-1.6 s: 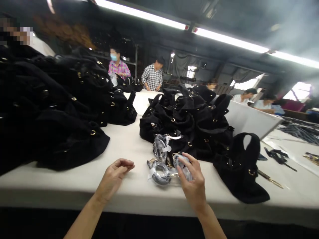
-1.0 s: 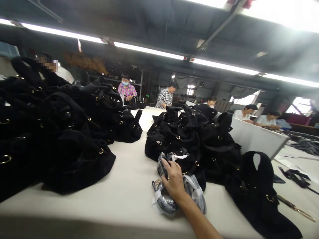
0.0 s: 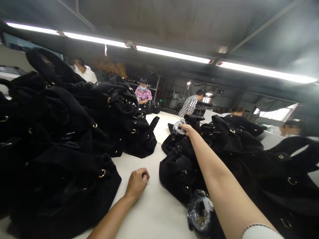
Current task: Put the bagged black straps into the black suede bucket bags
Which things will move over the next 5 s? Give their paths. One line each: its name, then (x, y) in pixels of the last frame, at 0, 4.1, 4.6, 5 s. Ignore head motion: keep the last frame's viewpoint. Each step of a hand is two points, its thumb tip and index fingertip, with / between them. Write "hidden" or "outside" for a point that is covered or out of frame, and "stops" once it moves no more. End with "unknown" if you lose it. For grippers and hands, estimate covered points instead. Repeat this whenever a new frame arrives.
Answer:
coiled black strap in clear plastic: (179, 127) hidden (288, 106) (267, 102)
black suede bucket bag: hidden hidden (285, 151) (239, 119)
left hand: (144, 176)/(149, 179) (148, 162)/(150, 162) (148, 163)/(150, 163) (150, 165)/(151, 164)

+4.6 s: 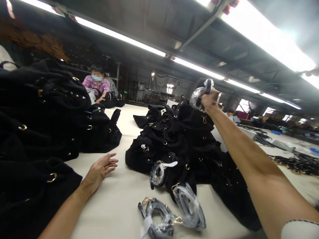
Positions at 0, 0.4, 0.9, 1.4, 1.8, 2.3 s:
coiled black strap in clear plastic: (200, 95) (191, 93) (174, 122) (174, 122) (188, 171) (184, 216)
black suede bucket bag: (193, 121) (173, 105) (158, 127) stops
right hand: (201, 93)/(200, 91) (183, 103)/(182, 101) (174, 123)/(173, 120) (175, 121)/(173, 114) (183, 165)/(179, 158) (194, 220)/(188, 190)

